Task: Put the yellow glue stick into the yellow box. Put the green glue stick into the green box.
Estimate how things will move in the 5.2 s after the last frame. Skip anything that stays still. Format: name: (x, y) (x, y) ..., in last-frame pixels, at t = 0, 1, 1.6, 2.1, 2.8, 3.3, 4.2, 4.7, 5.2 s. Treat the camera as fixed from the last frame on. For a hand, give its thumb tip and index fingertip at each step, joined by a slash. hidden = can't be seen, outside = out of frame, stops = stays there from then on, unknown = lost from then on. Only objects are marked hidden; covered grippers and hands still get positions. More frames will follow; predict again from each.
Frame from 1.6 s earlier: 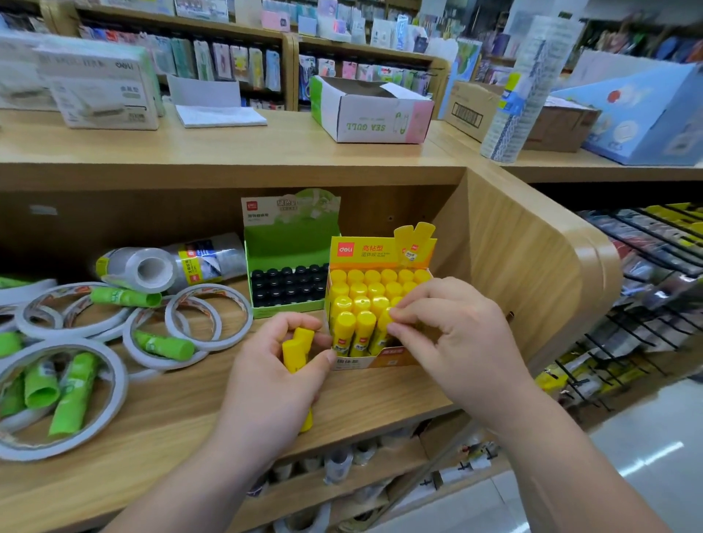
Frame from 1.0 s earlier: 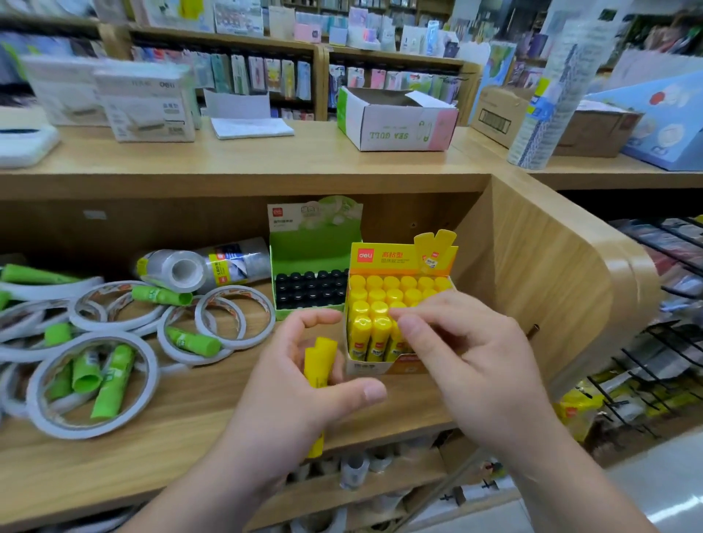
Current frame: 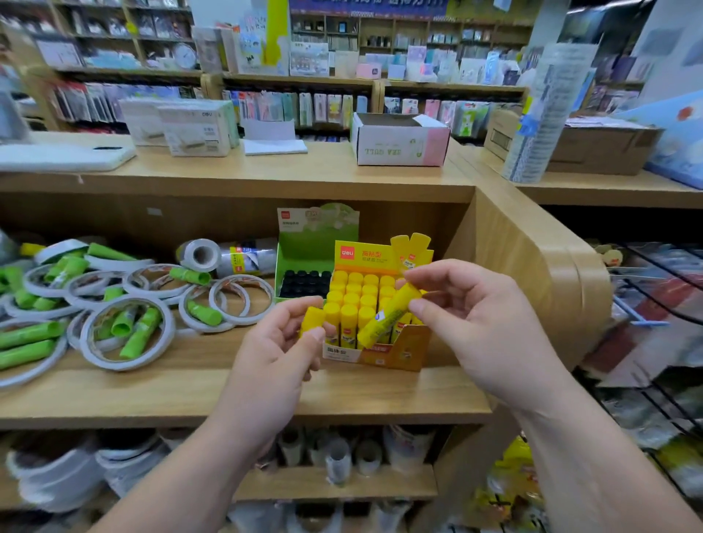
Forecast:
yellow glue stick: (389, 315) (400, 296) (382, 325) stops
yellow glue stick: (312, 324) (304, 327) (308, 323) (328, 329) (404, 313) (418, 288) (402, 324) (396, 322) (396, 322)
left hand: (318, 330)/(327, 301) (320, 318)/(327, 314) (306, 327)/(325, 306) (333, 348)/(328, 303) (394, 335)/(389, 309) (332, 341)/(334, 302) (330, 344)/(332, 302) (325, 337)/(326, 297) (85, 332)/(61, 309)
right hand: (411, 307)/(402, 281) (405, 285)/(408, 280) (382, 323)/(388, 322) (381, 312)/(382, 309) (416, 304)/(423, 293) (423, 275)/(425, 270) (403, 332)/(407, 323) (387, 332)/(395, 321) (170, 350)/(184, 341)

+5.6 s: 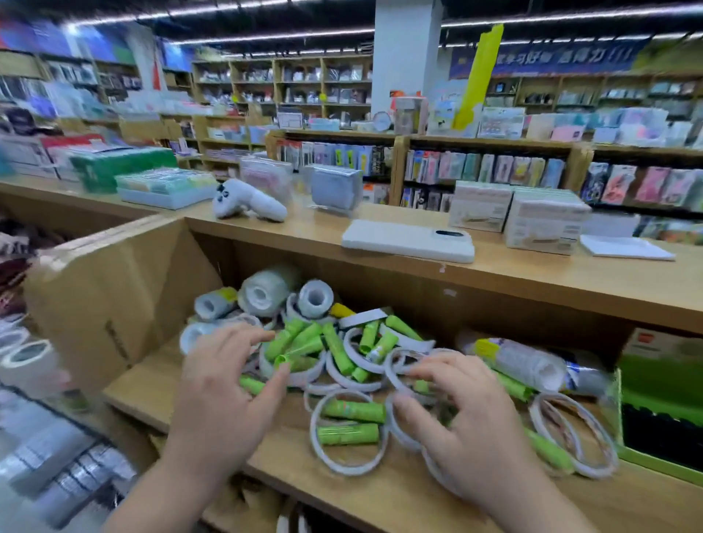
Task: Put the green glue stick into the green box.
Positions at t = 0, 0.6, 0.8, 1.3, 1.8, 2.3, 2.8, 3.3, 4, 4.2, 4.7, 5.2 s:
yellow glue stick: (342, 312) (341, 307) (341, 305) (294, 375) (262, 404) (292, 413) (259, 416) (268, 417) (349, 423) (349, 419) (381, 418) (416, 434)
green glue stick: (354, 411) (354, 411) (354, 411) (354, 412) (355, 412) (329, 399) (281, 411) (290, 412) (366, 419) (365, 417) (396, 416) (427, 429)
green glue stick: (348, 434) (348, 434) (348, 434) (348, 434) (348, 434) (348, 434) (353, 434) (392, 397) (383, 422) (382, 418) (414, 420) (447, 427)
green glue stick: hidden hidden hidden hidden hidden hidden (450, 427) (450, 427) (450, 427) (456, 432) (499, 417) (469, 429)
white tape ring: (349, 432) (349, 432) (349, 432) (349, 432) (349, 432) (349, 432) (349, 432) (355, 419) (334, 436) stops
left hand: (286, 368)/(274, 341) (258, 364)/(258, 354) (258, 368)/(257, 351) (298, 390)/(318, 353) (285, 412)/(288, 384) (300, 407)/(331, 398) (273, 402)/(304, 398) (286, 404)/(314, 402) (381, 413)/(401, 415) (384, 407)/(400, 412) (419, 415)/(436, 416) (473, 426)/(475, 415)
right hand: (397, 399)/(399, 380) (334, 312)/(335, 301) (337, 305)/(338, 298) (306, 370)/(306, 345) (347, 420)/(352, 387) (317, 425)/(332, 414) (362, 449)/(360, 418) (400, 429)/(412, 416) (414, 444)/(416, 448) (458, 446)/(478, 429) (513, 413)/(521, 421) (471, 465)/(495, 454)

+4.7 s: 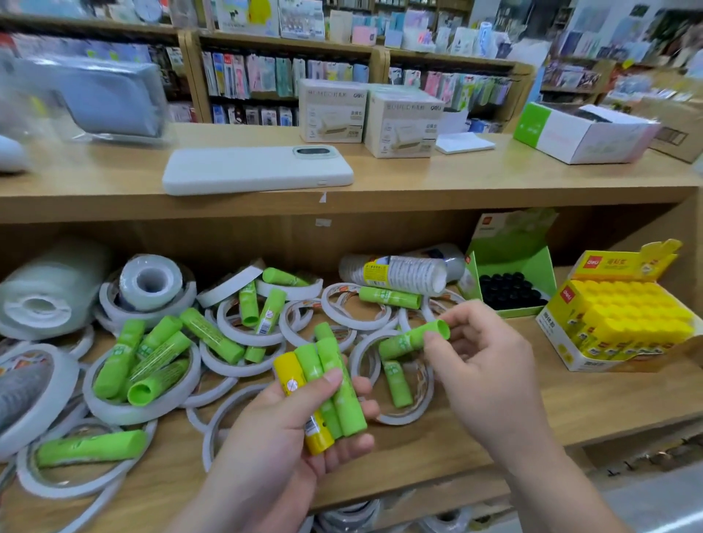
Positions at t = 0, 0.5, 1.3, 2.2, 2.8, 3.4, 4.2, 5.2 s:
yellow glue stick: (303, 402) (348, 402) (311, 413) (378, 399) (417, 405) (528, 358) (557, 346) outside
green glue stick: (319, 389) (359, 388) (323, 400) (370, 360) (408, 367) (535, 342) (562, 327) (603, 330)
green glue stick: (342, 386) (379, 377) (343, 388) (386, 344) (424, 349) (556, 335) (587, 328) hidden
green glue stick: (414, 340) (397, 366) (360, 378) (417, 362) (451, 367) (582, 373) (609, 363) (640, 348)
green glue stick: (397, 381) (397, 381) (399, 368) (406, 394) (448, 405) (564, 403) (588, 392) (616, 359)
green glue stick: (439, 341) (439, 341) (439, 341) (439, 341) (524, 313) (608, 357) (696, 337) outside
left hand: (349, 381)/(358, 366) (409, 368)/(393, 347) (378, 377)/(354, 356) (430, 357)/(420, 343) (477, 361)/(451, 341) (624, 371)/(564, 341) (641, 373)/(596, 332) (636, 374)/(644, 325)
right hand: (425, 330)/(434, 335) (410, 401)/(427, 380) (396, 374)/(406, 354) (471, 335)/(470, 336) (530, 338)/(554, 329) (598, 383)/(613, 324) (669, 344)/(655, 322) outside

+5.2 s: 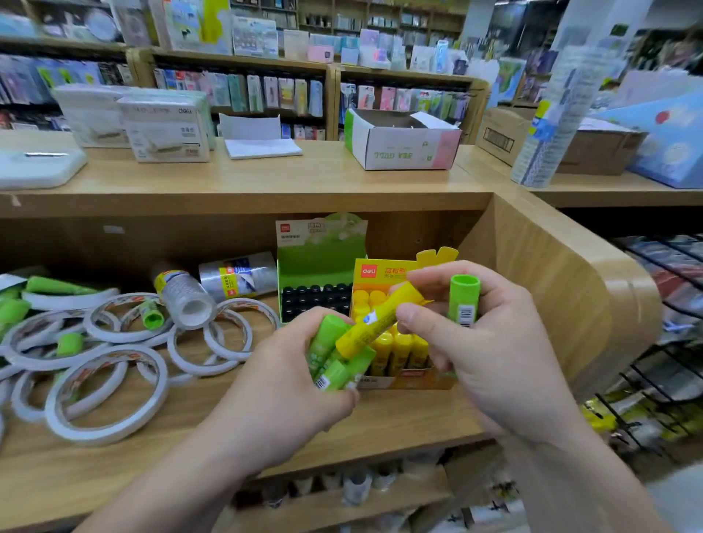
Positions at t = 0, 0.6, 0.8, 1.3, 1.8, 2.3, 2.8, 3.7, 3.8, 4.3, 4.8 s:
yellow glue stick: (380, 320) (455, 300) (460, 304) (462, 301) (470, 307) (467, 311) (453, 330) (458, 328) (458, 328) (458, 328) hidden
green glue stick: (325, 342) (318, 338) (319, 334) (306, 341) (306, 350) (308, 346) (308, 346) (310, 344) (310, 343) (339, 352) (360, 308)
green glue stick: hidden (339, 324) (341, 321) (323, 324) (324, 334) (325, 334) (325, 334) (327, 334) (327, 333) (354, 343) (373, 301)
green glue stick: (361, 362) (360, 344) (363, 342) (348, 342) (346, 355) (346, 359) (345, 359) (346, 358) (346, 358) (372, 366) (386, 323)
green glue stick: (334, 374) (340, 362) (342, 358) (330, 361) (327, 371) (324, 371) (324, 370) (326, 368) (326, 368) (354, 375) (373, 326)
green glue stick: (464, 301) (537, 290) (535, 288) (535, 277) (525, 278) (507, 283) (494, 324) (484, 359) (484, 370) (495, 367) (454, 386)
yellow display box: (404, 327) (404, 327) (404, 327) (404, 327) (404, 327) (404, 327) (404, 327) (404, 327) (404, 327) (423, 324) (438, 290)
left hand: (355, 390)/(360, 337) (374, 363)/(359, 316) (377, 357)/(362, 315) (364, 356)/(339, 316) (360, 365)/(340, 329) (360, 366)/(340, 329) (361, 367)/(339, 329) (362, 364)/(341, 330) (360, 363)/(341, 330) (384, 371)/(370, 345) (398, 328)/(380, 295)
right hand: (397, 312)/(407, 286) (476, 295)/(481, 275) (481, 300)/(482, 281) (473, 293)/(487, 282) (477, 301)/(477, 279) (471, 310)/(460, 290) (464, 334)/(466, 336) (470, 362)/(458, 345) (466, 371)/(453, 346) (469, 354)/(481, 335) (447, 379)/(427, 331)

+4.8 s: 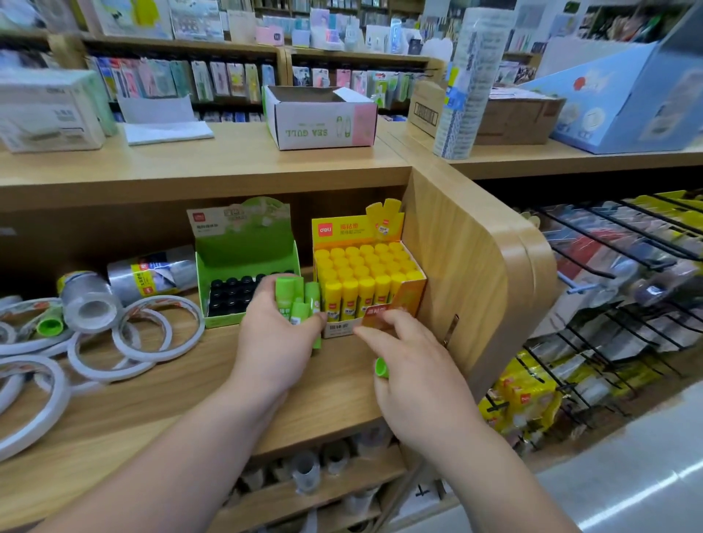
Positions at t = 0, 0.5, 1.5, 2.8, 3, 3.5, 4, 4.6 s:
green glue stick: (285, 297) (206, 303) (144, 347) (113, 349) (126, 334) (127, 340) (139, 343) (128, 340)
green glue stick: (298, 289) (224, 294) (166, 331) (137, 335) (148, 321) (149, 327) (160, 331) (150, 327)
green glue stick: (313, 310) (249, 317) (193, 362) (162, 365) (172, 351) (173, 356) (181, 363) (175, 358)
green glue stick: (299, 314) (227, 332) (165, 372) (133, 382) (145, 360) (147, 364) (156, 367) (149, 367)
green glue stick: (381, 368) (345, 310) (318, 371) (251, 332) (259, 327) (242, 316) (235, 308) (214, 309)
yellow display box: (366, 273) (348, 247) stops
green display box: (246, 265) (246, 265) (259, 315) stops
left hand: (326, 314)/(304, 282) (263, 313)/(240, 288) (212, 358)/(186, 328) (179, 360)/(154, 331) (189, 348)/(166, 315) (190, 357)/(164, 321) (195, 365)/(173, 321) (191, 355)/(169, 319)
right hand: (375, 361)/(354, 314) (349, 313)/(319, 262) (281, 370)/(275, 358) (242, 339)/(260, 306) (251, 323)/(271, 315) (244, 321)/(237, 295) (246, 306)/(241, 290) (225, 293)/(222, 287)

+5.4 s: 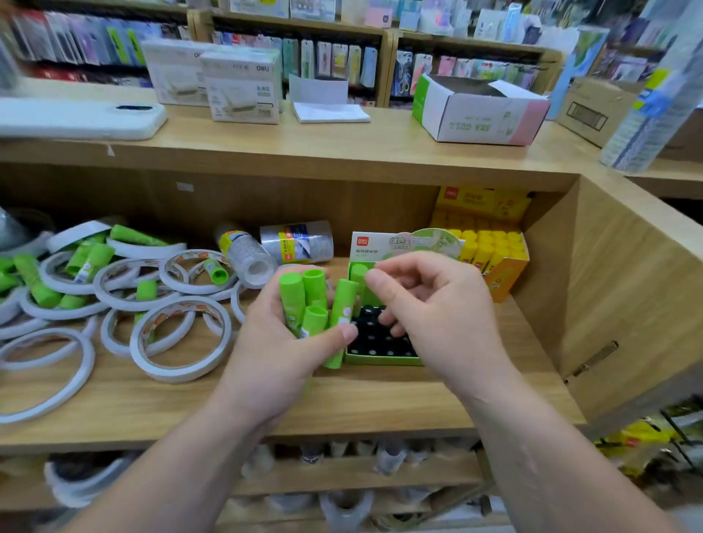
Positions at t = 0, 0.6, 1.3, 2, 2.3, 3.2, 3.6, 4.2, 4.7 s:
green glue stick: (293, 302) (343, 331) (296, 316) (305, 320) (305, 320) (337, 320) (325, 313) (324, 291) (315, 313)
green glue stick: (315, 288) (361, 315) (310, 302) (318, 308) (318, 306) (356, 320) (349, 314) (347, 294) (331, 310)
green glue stick: (341, 321) (420, 329) (394, 284) (368, 293) (368, 291) (383, 283) stops
green glue stick: (313, 327) (366, 354) (317, 332) (323, 340) (322, 340) (397, 321) (420, 310) (400, 338) (398, 286)
left hand: (358, 331)/(333, 281) (417, 359)/(386, 306) (347, 329)/(324, 294) (355, 337)/(333, 307) (354, 336)/(334, 305) (399, 345)/(367, 322) (394, 334)/(384, 302) (384, 300)/(376, 301) (353, 320)/(350, 304)
right hand: (372, 279)/(375, 279) (419, 313)/(414, 296) (397, 273)/(403, 266) (379, 280)/(378, 275) (375, 276)/(378, 276) (425, 294)/(423, 285) (460, 300)/(454, 305) (395, 345)/(379, 290) (398, 275)/(408, 263)

